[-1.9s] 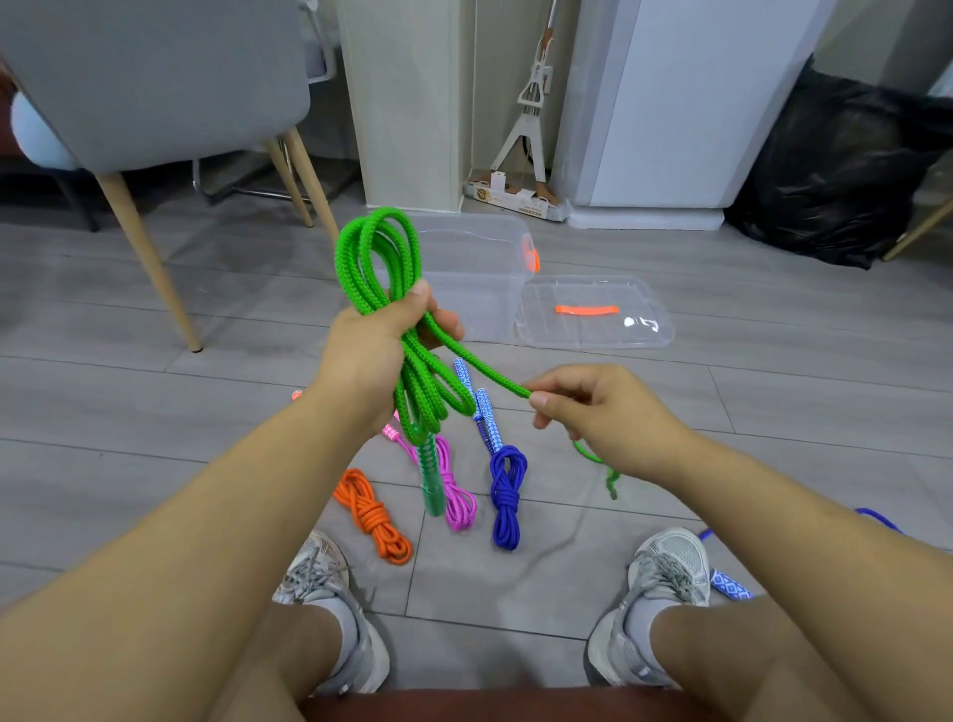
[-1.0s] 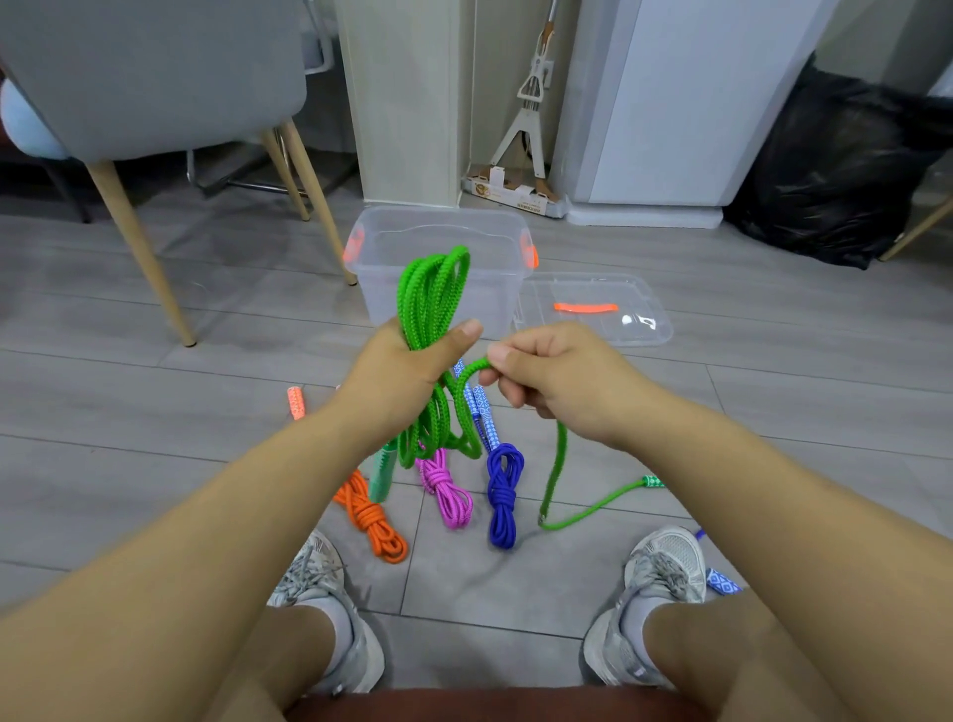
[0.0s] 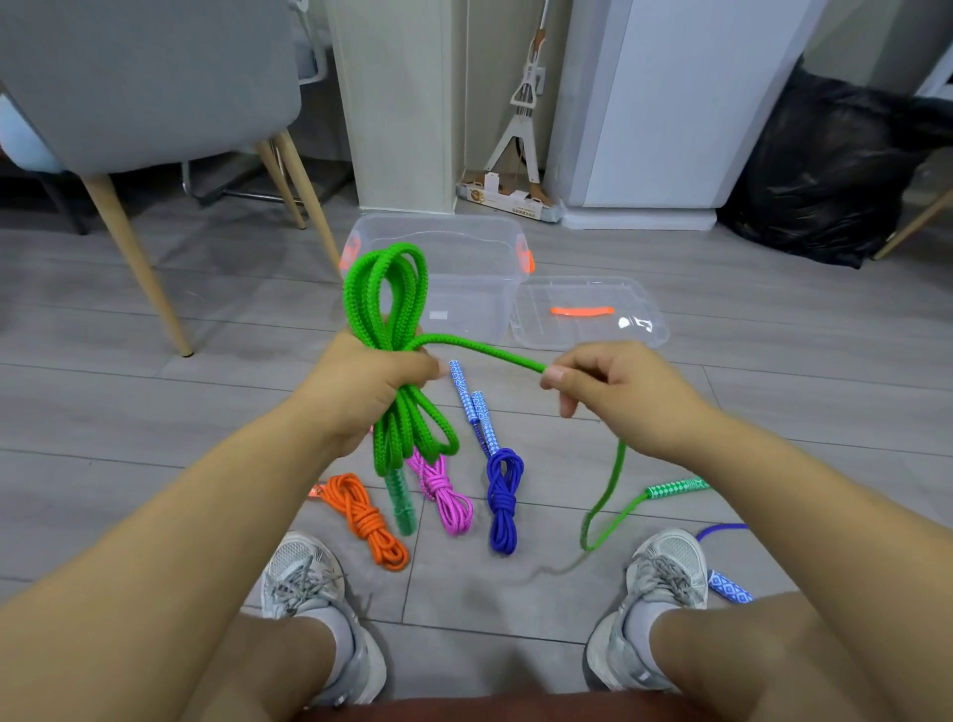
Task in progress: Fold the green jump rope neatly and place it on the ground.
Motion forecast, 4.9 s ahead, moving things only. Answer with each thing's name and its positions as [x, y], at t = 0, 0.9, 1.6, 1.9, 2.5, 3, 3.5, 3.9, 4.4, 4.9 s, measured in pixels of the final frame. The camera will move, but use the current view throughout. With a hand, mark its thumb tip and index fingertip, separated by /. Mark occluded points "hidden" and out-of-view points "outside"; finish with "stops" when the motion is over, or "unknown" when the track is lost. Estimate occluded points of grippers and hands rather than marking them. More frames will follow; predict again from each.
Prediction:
green jump rope: [395, 354] [423, 341] [403, 344] [392, 344] [389, 350] [446, 381] [452, 391] [415, 384] [472, 431] [469, 403]
left hand: [451, 372]/[420, 363] [473, 330]/[459, 317] [421, 307]/[428, 332] [409, 303]/[417, 328] [418, 323]/[423, 347] [475, 338]/[468, 379] [493, 408]/[484, 392] [458, 393]/[442, 389] [469, 472]/[461, 453] [479, 445]/[484, 368]
right hand: [546, 369]/[546, 396] [496, 340]/[473, 320] [549, 401]/[543, 415] [557, 412]/[542, 424] [559, 423]/[560, 441] [496, 345]/[488, 376] [484, 352]/[482, 369] [536, 405]/[532, 412] [454, 343]/[442, 340] [508, 375]/[491, 375]

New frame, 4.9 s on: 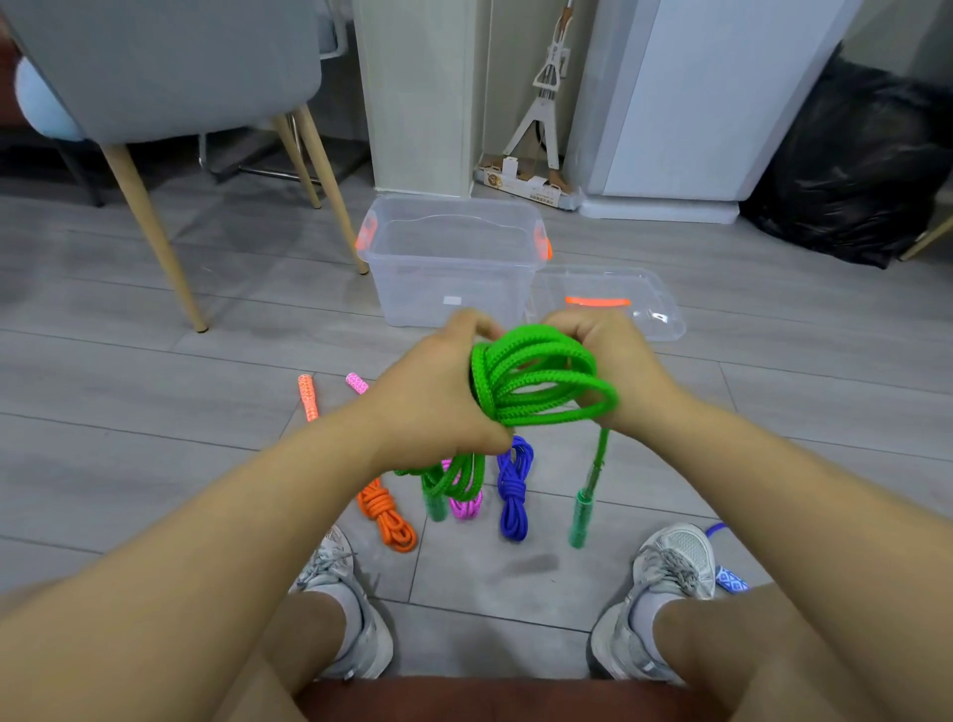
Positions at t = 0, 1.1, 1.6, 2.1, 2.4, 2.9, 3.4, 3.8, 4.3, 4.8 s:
green jump rope: [491, 387] [457, 387] [493, 415] [490, 374] [456, 339] [465, 378] [499, 408] [452, 332] [450, 354] [464, 353]
left hand: [500, 430]/[508, 352] [506, 380]/[479, 395] [502, 450]/[495, 426] [511, 406]/[512, 329] [493, 346]/[469, 338] [490, 369]/[458, 381] [515, 440]/[510, 402] [497, 339]/[486, 311] [475, 330]/[458, 344] [494, 299]/[462, 327]
right hand: [532, 361]/[515, 360] [519, 372]/[501, 384] [485, 358]/[478, 353] [513, 370]/[527, 371] [485, 389]/[492, 439] [502, 378]/[510, 397] [499, 356]/[513, 356] [491, 366]/[479, 400] [491, 388]/[495, 416] [449, 408]/[520, 409]

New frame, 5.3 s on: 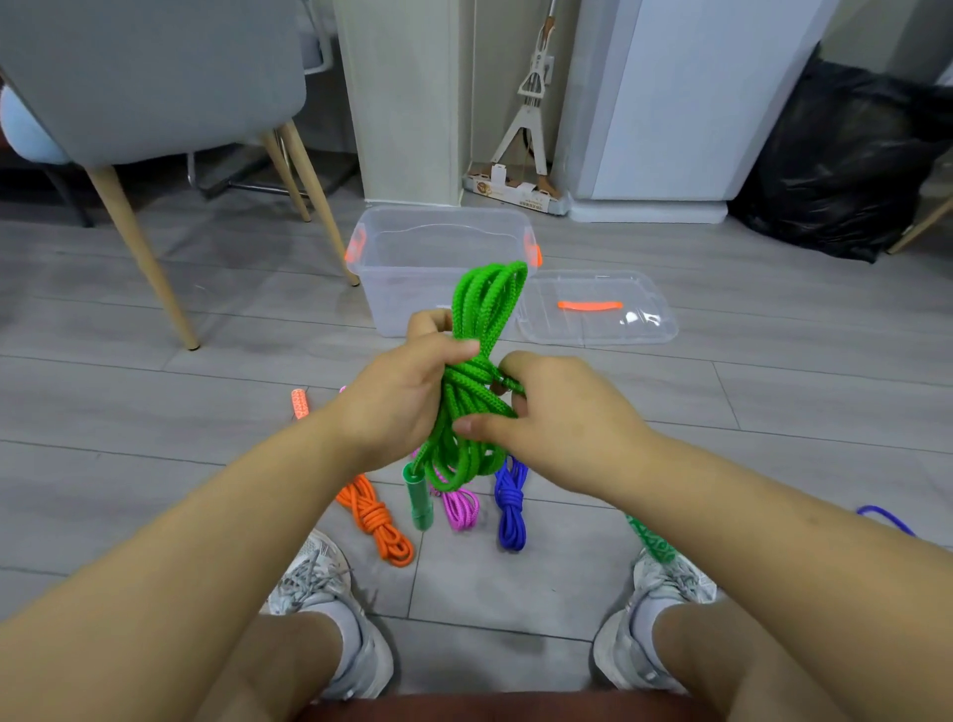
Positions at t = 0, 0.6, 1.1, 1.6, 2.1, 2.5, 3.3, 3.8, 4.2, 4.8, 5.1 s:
green jump rope: [471, 375] [476, 368] [484, 366] [484, 324] [482, 307] [481, 303] [457, 318] [446, 310] [436, 299] [483, 303] [472, 305]
left hand: [475, 346]/[476, 325] [484, 405]/[501, 367] [508, 402]/[478, 351] [491, 356]/[450, 362] [484, 334]/[455, 359] [494, 331]/[444, 365] [477, 330]/[472, 361] [460, 318]/[448, 350] [444, 311]/[443, 334] [499, 317]/[485, 329] [485, 303]/[470, 324]
right hand: [445, 418]/[509, 404] [472, 411]/[509, 399] [469, 425]/[511, 404] [488, 374]/[488, 374] [491, 349]/[479, 342] [489, 342]/[480, 339] [481, 390]/[472, 396] [522, 403]/[523, 393] [539, 379]/[572, 355] [604, 307]/[648, 261] [568, 322]/[613, 288]

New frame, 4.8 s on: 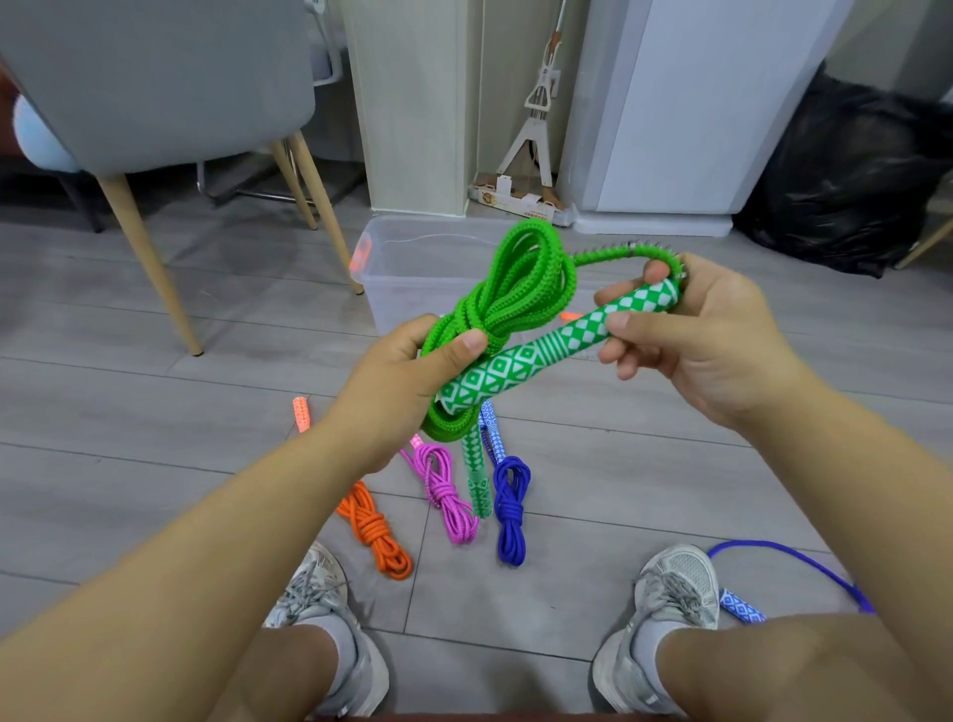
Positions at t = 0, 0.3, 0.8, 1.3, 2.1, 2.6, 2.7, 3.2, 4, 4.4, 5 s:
green jump rope: [484, 320] [473, 321] [471, 333] [502, 367] [527, 398] [525, 397] [531, 405] [526, 437] [520, 429] stops
left hand: [499, 334]/[485, 346] [485, 320]/[470, 339] [475, 341]/[462, 374] [502, 390]/[481, 388] [451, 439]/[455, 396] [471, 434]/[458, 396] [476, 427]/[466, 406] [537, 406]/[550, 390] [523, 396]/[525, 371] [523, 405]/[517, 365] [515, 401]/[523, 383]
right hand: [605, 326]/[650, 281] [569, 340]/[614, 308] [538, 358]/[547, 389] [535, 361]/[547, 345] [563, 395]/[593, 381] [590, 398]/[575, 365] [593, 400]/[574, 367] [563, 414]/[547, 384] [551, 406]/[561, 393] [540, 408]/[552, 388] [545, 415]/[522, 376]

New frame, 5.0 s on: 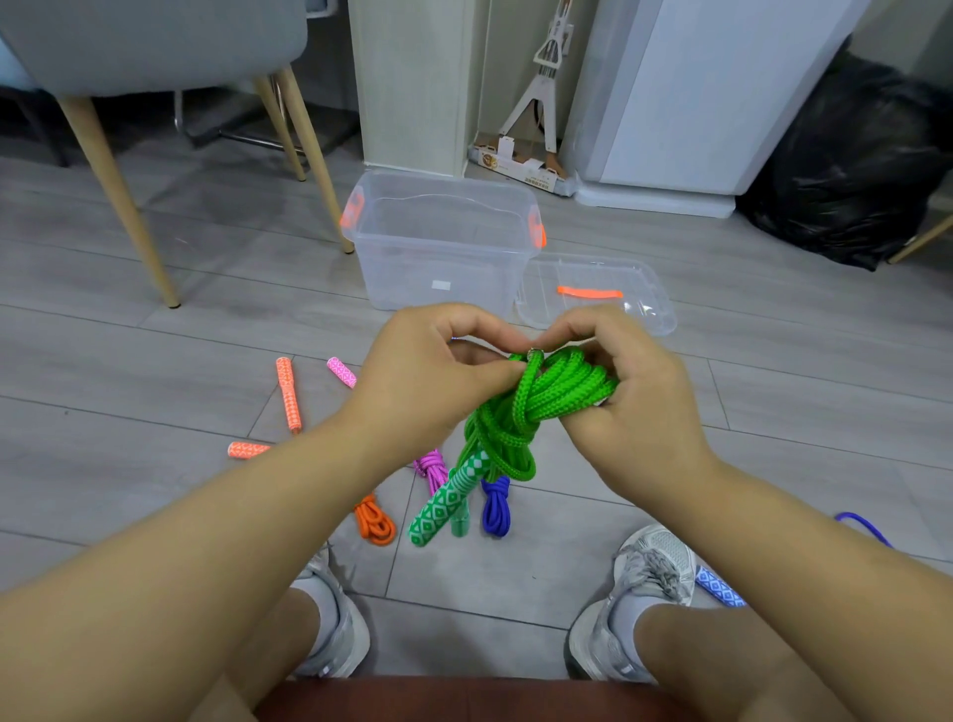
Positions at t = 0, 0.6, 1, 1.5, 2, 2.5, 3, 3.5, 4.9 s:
green jump rope: [526, 399] [527, 389] [520, 388] [542, 352] [564, 351] [560, 382] [547, 417] [560, 420] [581, 343]
left hand: [521, 373]/[533, 354] [550, 356]/[539, 344] [510, 340]/[527, 310] [536, 369]/[525, 323] [513, 409]/[493, 408] [452, 411]/[437, 406] [453, 414]/[445, 426] [444, 411]/[464, 406] [480, 398]/[477, 394]
right hand: [552, 390]/[533, 347] [566, 375]/[540, 338] [555, 368]/[545, 348] [608, 302]/[608, 290] [598, 327]/[598, 322] [603, 374]/[620, 369] [592, 427]/[623, 417] [632, 449]/[648, 424] [608, 281]/[613, 293]

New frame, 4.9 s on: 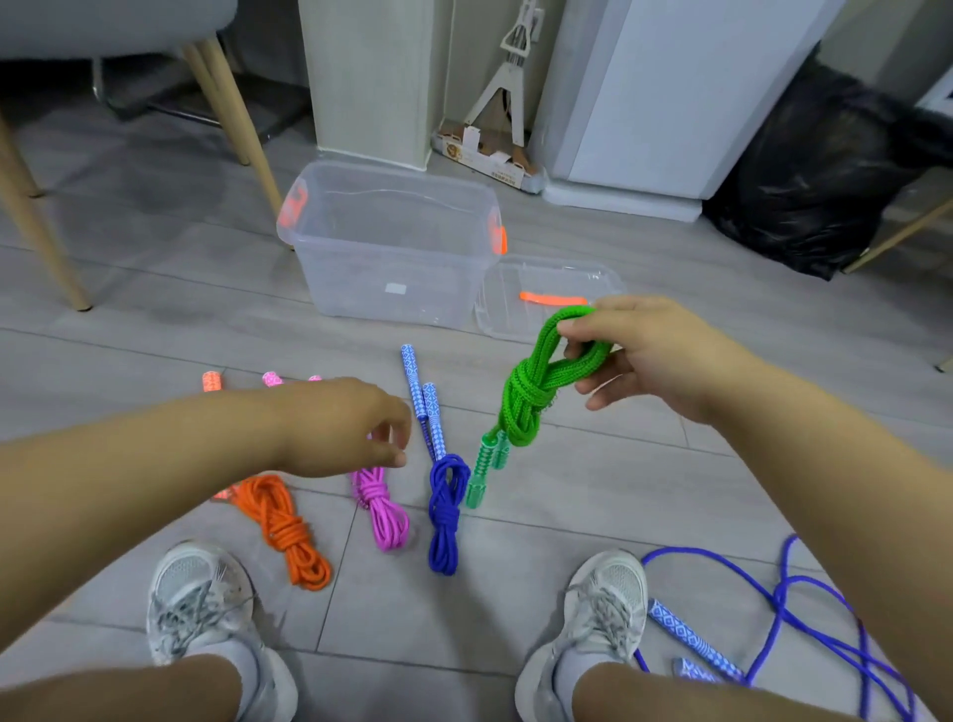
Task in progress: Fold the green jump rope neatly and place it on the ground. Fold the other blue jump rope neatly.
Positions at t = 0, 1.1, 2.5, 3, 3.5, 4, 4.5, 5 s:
green jump rope: [530, 384] [490, 459] stops
blue jump rope: [779, 606] [779, 606] [787, 602] [688, 545] [677, 501] [602, 465] [625, 487] [613, 519]
left hand: [410, 453]/[408, 446] [398, 495]/[389, 491] [533, 525]/[526, 517] [542, 419]/[542, 378] [356, 319]/[351, 321] [381, 325]/[405, 325] [366, 447]/[385, 399] [427, 327]/[430, 335]
right hand: [555, 330]/[560, 343] [490, 534]/[486, 515] [657, 544]/[660, 513] [586, 457]/[573, 399] [647, 455]/[632, 424] [549, 400]/[581, 328] [605, 285]/[575, 296] [522, 314]/[507, 300]

